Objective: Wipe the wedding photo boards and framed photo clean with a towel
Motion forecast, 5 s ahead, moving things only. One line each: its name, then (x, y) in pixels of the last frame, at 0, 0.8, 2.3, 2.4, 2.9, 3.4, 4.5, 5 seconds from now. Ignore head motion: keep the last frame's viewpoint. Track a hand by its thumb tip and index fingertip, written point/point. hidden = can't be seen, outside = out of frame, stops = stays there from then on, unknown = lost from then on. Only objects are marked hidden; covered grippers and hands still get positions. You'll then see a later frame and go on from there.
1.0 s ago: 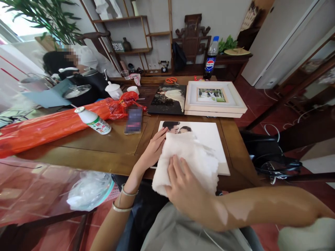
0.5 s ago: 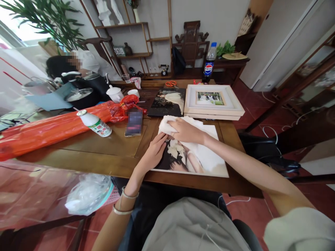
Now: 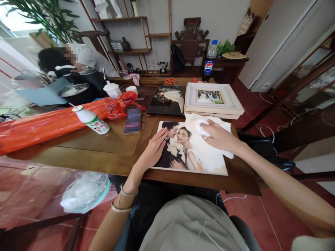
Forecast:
white towel: (209, 132) (197, 132) (208, 133) (209, 144) (205, 131) (191, 157) (186, 127) (209, 130)
right hand: (203, 134)/(195, 128) (181, 147)/(178, 138) (205, 145)/(201, 145) (206, 163)/(200, 162) (198, 143)/(192, 139) (187, 186)/(180, 178) (175, 134)/(170, 130) (204, 135)/(196, 130)

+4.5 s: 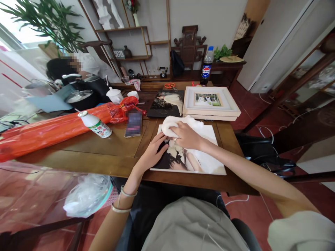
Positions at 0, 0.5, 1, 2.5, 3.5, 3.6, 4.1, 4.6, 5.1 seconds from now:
white towel: (184, 129) (207, 131) (196, 159) (194, 163) (192, 147) (195, 137) (189, 163) (190, 147) (203, 146)
right hand: (174, 137)/(169, 132) (202, 137)/(195, 132) (201, 185)/(188, 181) (199, 194)/(188, 188) (195, 174)/(184, 169) (190, 154)/(183, 150) (175, 188)/(174, 182) (171, 165)/(169, 159) (191, 161)/(186, 156)

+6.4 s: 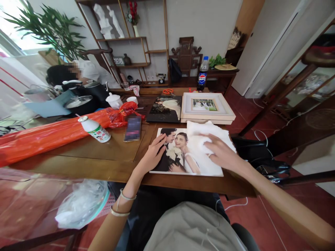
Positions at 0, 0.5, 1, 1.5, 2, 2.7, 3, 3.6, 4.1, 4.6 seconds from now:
white towel: (209, 139) (200, 141) (199, 168) (205, 138) (195, 143) (196, 146) (207, 136) (196, 140) (196, 162) (201, 134)
right hand: (211, 153)/(203, 152) (206, 157)/(198, 157) (203, 192)/(190, 190) (201, 151)/(192, 146) (193, 161)/(184, 156) (199, 167)/(187, 163) (204, 147)/(198, 144) (195, 156)/(188, 152) (199, 189)/(191, 185) (194, 144)/(192, 142)

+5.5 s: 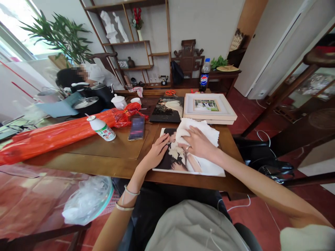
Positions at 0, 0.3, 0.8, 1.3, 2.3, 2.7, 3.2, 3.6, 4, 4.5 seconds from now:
white towel: (197, 135) (186, 162) (186, 148) (195, 144) (194, 145) (188, 142) (190, 160) (200, 134) (191, 162) (205, 134)
right hand: (180, 145)/(181, 141) (171, 183)/(172, 178) (170, 166)/(170, 164) (186, 153)/(178, 146) (191, 159)/(182, 157) (188, 160)/(178, 155) (183, 184)/(178, 179) (190, 144)/(186, 141) (187, 191)/(182, 184) (202, 146)/(194, 144)

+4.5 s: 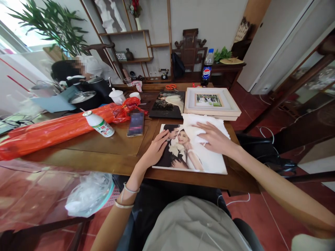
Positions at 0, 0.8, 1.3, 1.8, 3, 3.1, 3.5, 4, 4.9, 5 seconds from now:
white towel: (207, 131) (211, 131) (198, 156) (210, 149) (202, 145) (205, 137) (193, 142) (191, 141) (220, 156) (204, 145)
right hand: (204, 143)/(195, 141) (213, 143)/(204, 143) (207, 179)/(198, 181) (212, 172)/(201, 170) (192, 166)/(189, 161) (192, 149)/(189, 145) (174, 158)/(174, 151) (172, 148)/(172, 145) (202, 162)/(201, 162) (191, 154)/(188, 152)

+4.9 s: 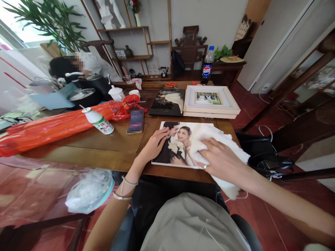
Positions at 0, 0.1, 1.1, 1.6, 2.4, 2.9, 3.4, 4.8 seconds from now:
white towel: (219, 153) (204, 142) (213, 135) (202, 139) (196, 136) (193, 156) (204, 129) (193, 157)
right hand: (201, 159)/(200, 159) (190, 151)/(188, 149) (208, 145)/(201, 140) (193, 152)/(187, 150) (186, 150)/(179, 144) (180, 176)/(174, 168) (195, 140)/(191, 137) (200, 182)/(192, 180)

